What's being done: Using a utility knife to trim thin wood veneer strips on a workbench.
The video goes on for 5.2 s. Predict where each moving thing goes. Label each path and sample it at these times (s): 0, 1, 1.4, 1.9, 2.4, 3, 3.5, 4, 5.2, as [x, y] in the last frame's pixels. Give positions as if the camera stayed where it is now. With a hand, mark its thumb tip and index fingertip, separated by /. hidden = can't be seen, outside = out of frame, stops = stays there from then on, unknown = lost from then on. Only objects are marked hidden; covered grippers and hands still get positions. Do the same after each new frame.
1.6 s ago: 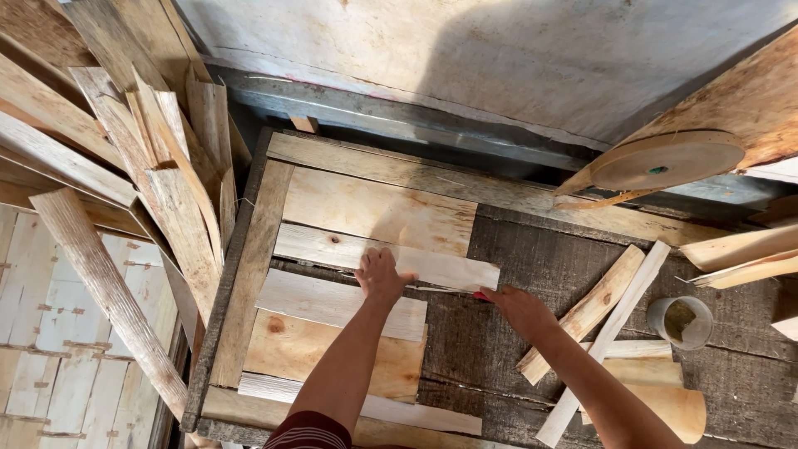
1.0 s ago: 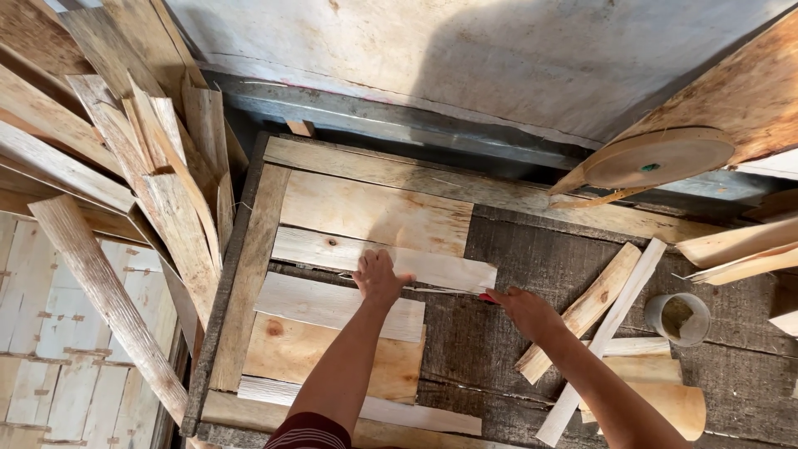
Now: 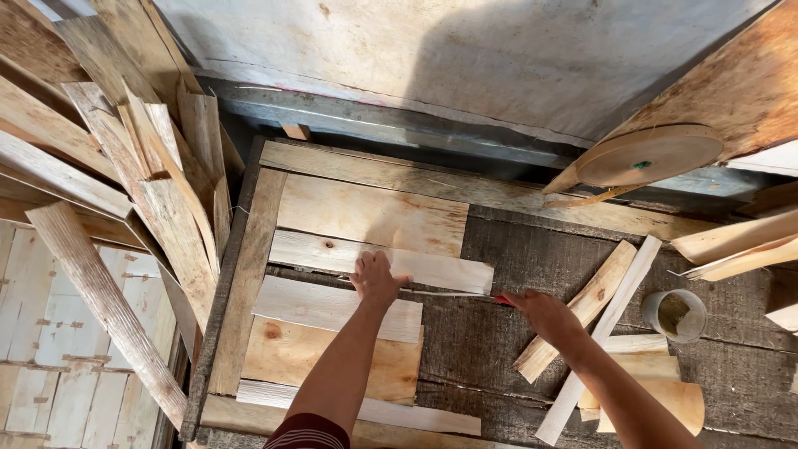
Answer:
red utility knife: [501, 299] [437, 291] [433, 357] [432, 351] [408, 331] [413, 332] [441, 303] [444, 289] [450, 301]
short wide white veneer strip: [337, 308] [337, 308] [337, 308] [337, 308] [342, 305] [344, 306] [349, 303] [353, 291] [354, 300]
long thin veneer sliver: [430, 293] [409, 295] [399, 370] outside stops
left hand: [412, 279]/[383, 263] [388, 266]/[387, 266] [346, 270]/[345, 267] [334, 331]/[328, 317] [336, 333]/[336, 316] [335, 331]/[338, 316] [336, 328]/[336, 308] [339, 323]/[339, 300] [339, 297]/[344, 272]
right hand: [526, 309]/[503, 290] [449, 306]/[450, 291] [440, 370]/[440, 363] [427, 360]/[428, 358] [403, 344]/[412, 325] [413, 345]/[418, 328] [429, 311]/[434, 310] [434, 297]/[434, 300] [435, 311]/[434, 318]

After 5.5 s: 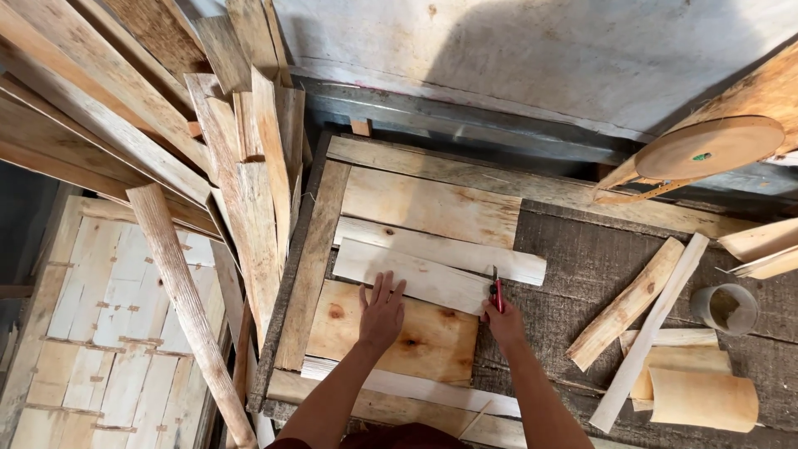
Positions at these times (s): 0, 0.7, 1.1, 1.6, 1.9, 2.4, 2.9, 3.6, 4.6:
red utility knife: [496, 292] [488, 316] [470, 294] [455, 264] [443, 233] [433, 207] [434, 208] [431, 206] [429, 213]
short wide white veneer strip: [413, 277] [414, 258] [418, 263] [416, 262] stops
left hand: [401, 305]/[403, 281] [415, 271]/[407, 260] [410, 280]/[393, 260] [411, 271]/[411, 252] [419, 268]/[419, 244] stops
right hand: [483, 301]/[483, 306] [473, 315]/[467, 316] [465, 306]/[466, 288] [452, 275]/[461, 252] [440, 247]/[453, 222] [431, 222]/[443, 199] [432, 222]/[443, 198] [428, 224]/[440, 197] [426, 231]/[438, 205]

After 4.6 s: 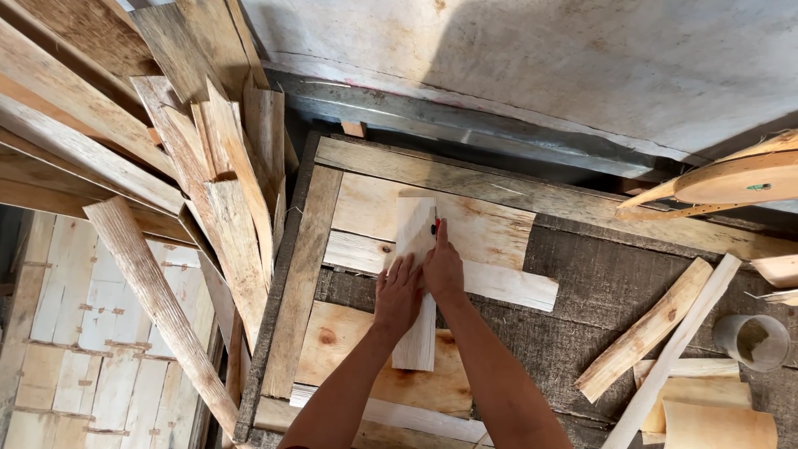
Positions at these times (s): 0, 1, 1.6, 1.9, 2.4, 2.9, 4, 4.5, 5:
red utility knife: [436, 227] [438, 244] [437, 257] [437, 264] [436, 273] [436, 285] [447, 225] [456, 226] [459, 288]
short thin veneer sliver: hidden hidden hidden hidden hidden hidden [440, 220] [454, 215] [450, 237]
right hand: [433, 247]/[447, 218] [431, 266]/[449, 235] [433, 279]/[448, 249] [432, 284]/[448, 254] [433, 294]/[448, 264] [434, 310]/[447, 277] [442, 235]/[452, 235] [449, 240]/[458, 237] [453, 295]/[458, 287]

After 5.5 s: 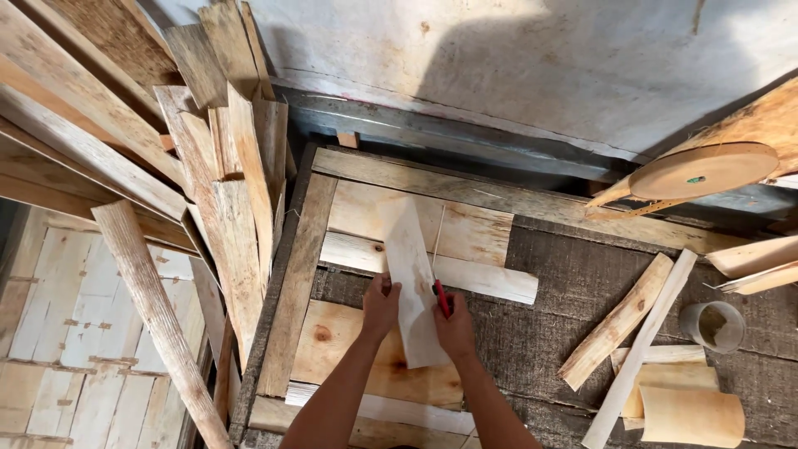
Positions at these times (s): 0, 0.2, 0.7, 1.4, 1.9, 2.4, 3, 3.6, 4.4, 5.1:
red utility knife: [441, 298] [436, 305] [441, 313] [420, 308] [484, 298] stops
short wide white veneer strip: [415, 283] [410, 282] [413, 294] [396, 293] stops
left hand: [398, 283]/[393, 275] [403, 289]/[400, 289] [377, 301]/[370, 304] [383, 318]/[370, 292] [392, 317]/[374, 283] [394, 314]/[377, 283] stops
right hand: [434, 305]/[442, 301] [424, 329]/[446, 303] [436, 336]/[453, 307] [422, 326]/[433, 303] [478, 306]/[484, 303] [473, 303]/[481, 294] [471, 307]/[478, 304] stops

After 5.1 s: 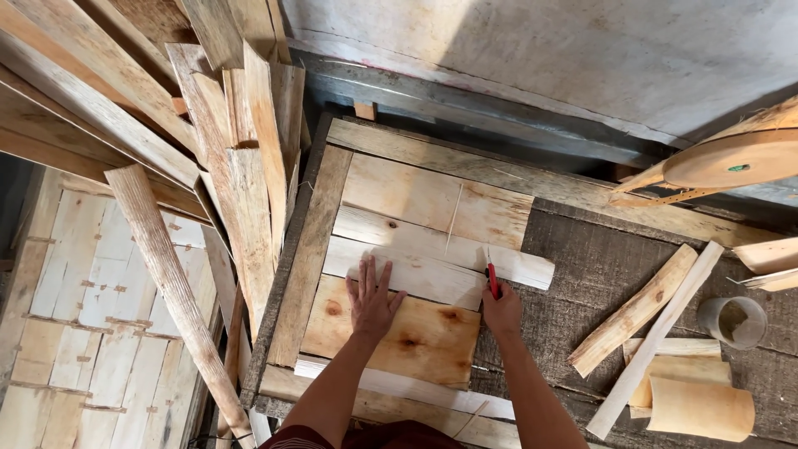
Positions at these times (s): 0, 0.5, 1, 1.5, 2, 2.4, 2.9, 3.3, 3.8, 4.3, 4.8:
red utility knife: [493, 277] [493, 277] [455, 310] [453, 311] [454, 310] [458, 310] [466, 313] [470, 314] [471, 313] [473, 313] [487, 317]
left hand: [405, 291]/[388, 260] [405, 290]/[388, 260] [417, 303]/[388, 257] stops
right hand: [485, 288]/[489, 286] [485, 285]/[489, 286] [465, 325]/[460, 302] [462, 324]/[457, 303] [471, 327]/[460, 299] [479, 325]/[462, 300] [489, 329]/[472, 301] [490, 329]/[475, 302] [483, 327]/[477, 303] [495, 329]/[481, 303] [504, 336]/[491, 308]

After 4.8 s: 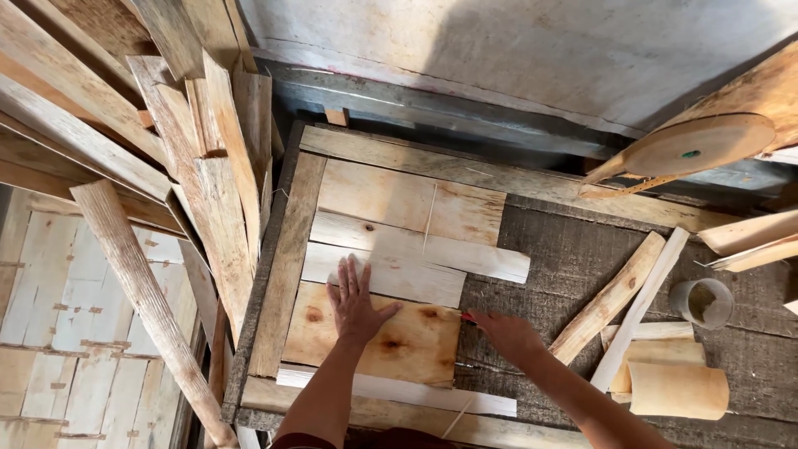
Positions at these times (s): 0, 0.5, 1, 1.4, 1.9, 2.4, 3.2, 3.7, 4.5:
red utility knife: [469, 317] [469, 318] [448, 313] [443, 314] [438, 313] [447, 313] [461, 317] [473, 319] [438, 313]
left hand: [401, 306]/[365, 263] [404, 305]/[376, 270] [428, 331]/[421, 307] [427, 334]/[418, 304] stops
right hand: [487, 333]/[473, 307] [478, 328]/[472, 310] [466, 326]/[448, 303] [464, 323]/[442, 302] [467, 326]/[439, 304] [476, 326]/[449, 306] [485, 329]/[461, 309] [494, 331]/[474, 313] [450, 320]/[439, 304]

